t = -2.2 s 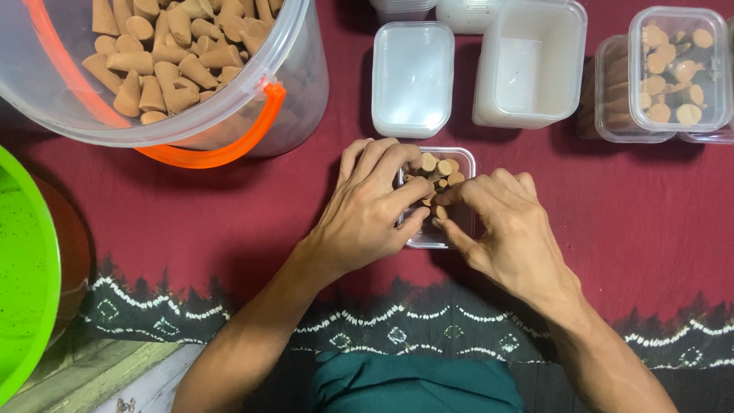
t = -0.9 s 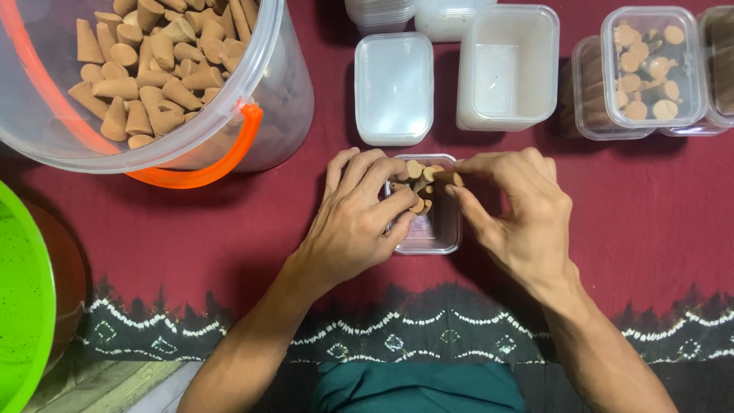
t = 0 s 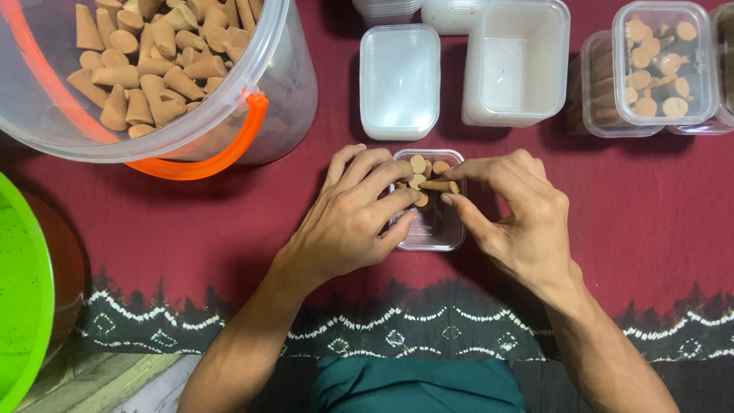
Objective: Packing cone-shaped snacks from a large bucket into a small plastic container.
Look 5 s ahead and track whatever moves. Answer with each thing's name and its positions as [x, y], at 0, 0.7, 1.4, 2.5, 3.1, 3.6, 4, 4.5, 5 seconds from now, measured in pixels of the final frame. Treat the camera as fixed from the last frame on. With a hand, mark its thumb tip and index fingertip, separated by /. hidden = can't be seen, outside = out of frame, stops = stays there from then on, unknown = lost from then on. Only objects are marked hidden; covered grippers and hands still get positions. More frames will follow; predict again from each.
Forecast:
left hand: [414, 206]/[415, 197] [413, 207]/[416, 197] [410, 207]/[413, 199] [412, 211]/[415, 199] [403, 206]/[412, 184] [401, 206]/[412, 194] [394, 202]/[404, 191] [390, 190]/[399, 182] [30, 50]/[34, 29]
right hand: [445, 195]/[454, 178] [452, 189]/[464, 171] [450, 208]/[452, 182] [444, 210]/[445, 179] [471, 187]/[462, 172] [468, 182]/[463, 177] [470, 183]/[465, 180] [434, 208]/[435, 194] [357, 150]/[343, 113]

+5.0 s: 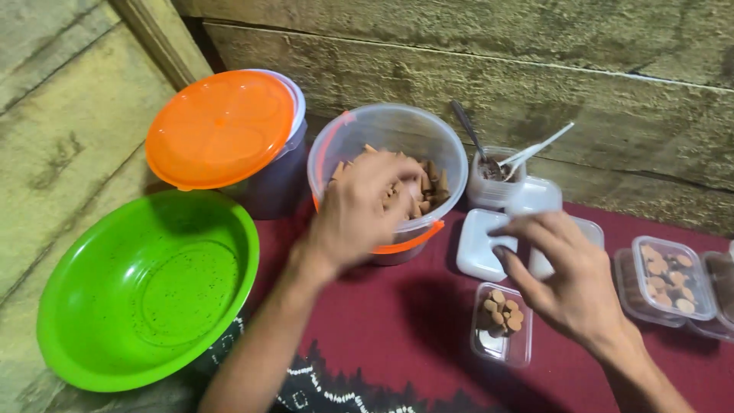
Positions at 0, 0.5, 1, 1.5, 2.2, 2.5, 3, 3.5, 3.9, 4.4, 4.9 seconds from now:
tan cone-shaped snack: hidden hidden hidden hidden [396, 169] [413, 135] [532, 269] [540, 324] [531, 325] [528, 325] [522, 331]
left hand: [411, 185]/[418, 180] [373, 211]/[375, 203] [361, 198]/[367, 194] [361, 199]/[371, 176] [365, 190]/[366, 184] [365, 175]/[368, 168] [495, 336]/[505, 324] [504, 334]/[507, 324] [495, 334]/[501, 327] [492, 336]/[496, 328] [487, 322]/[495, 320]
right hand: [499, 252]/[496, 235] [402, 200]/[405, 192] [404, 196]/[405, 190] [410, 172]/[400, 173] [400, 162]/[393, 160] [417, 145]/[410, 146] [538, 274]/[531, 264] [536, 331]/[535, 315] [529, 331]/[529, 319] [526, 331]/[526, 319] [521, 336]/[523, 326]

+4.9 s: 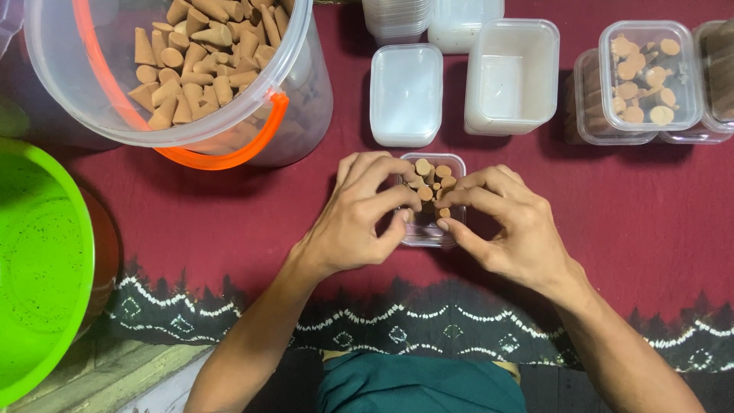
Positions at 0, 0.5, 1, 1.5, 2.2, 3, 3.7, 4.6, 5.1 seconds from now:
tan cone-shaped snack: [444, 213] [419, 226] [422, 217] [428, 210] [423, 209] [420, 214] [424, 215] [412, 218] [413, 218]
left hand: [403, 211]/[412, 207] [388, 192]/[401, 185] [389, 197]/[397, 194] [415, 219]/[418, 206] [418, 215]/[423, 203] [426, 223]/[420, 209] [395, 191]/[395, 191] stops
right hand: [444, 219]/[444, 206] [431, 229]/[430, 219] [433, 232]/[432, 209] [443, 220]/[439, 206] [443, 216]/[436, 204] [436, 221]/[431, 207] [433, 218]/[424, 205] [424, 225]/[421, 213] [427, 226]/[422, 215]

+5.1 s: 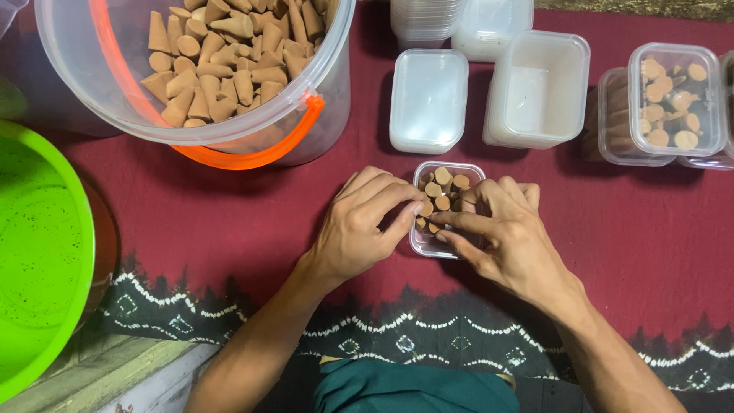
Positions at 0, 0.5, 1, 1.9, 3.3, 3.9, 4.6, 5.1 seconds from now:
left hand: [417, 201]/[420, 200] [418, 201]/[421, 200] [418, 201]/[420, 201] [420, 202]/[422, 201] [416, 201]/[419, 198] [409, 223]/[415, 217] [223, 99]/[234, 53] [228, 98]/[238, 41]
right hand: [446, 236]/[441, 224] [446, 236]/[440, 226] [450, 233]/[450, 226] [451, 232]/[470, 231] [477, 208]/[477, 198] [458, 217]/[457, 206] [253, 74]/[253, 53] [227, 107]/[250, 73]

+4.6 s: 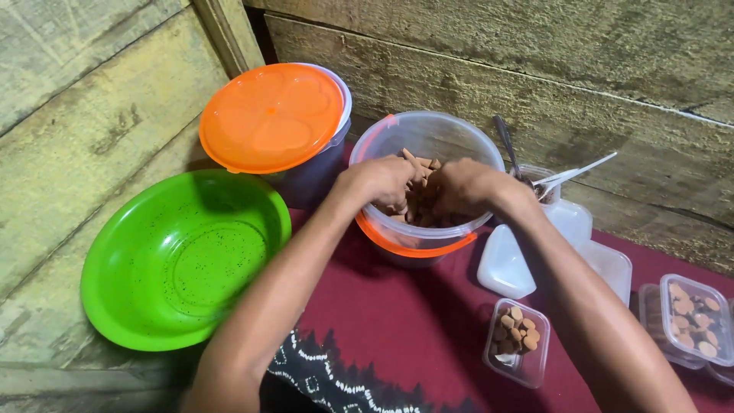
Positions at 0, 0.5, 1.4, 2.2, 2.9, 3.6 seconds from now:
left hand: [406, 217]/[416, 196] [409, 217]/[419, 191] [401, 200]/[414, 187] [399, 205]/[403, 204] [403, 200]/[403, 201] [411, 218]/[403, 213]
right hand: [433, 211]/[430, 200] [416, 222]/[426, 209] [434, 217]/[436, 213] [421, 233]/[425, 218] [430, 218]/[425, 216] [439, 183]/[430, 171]

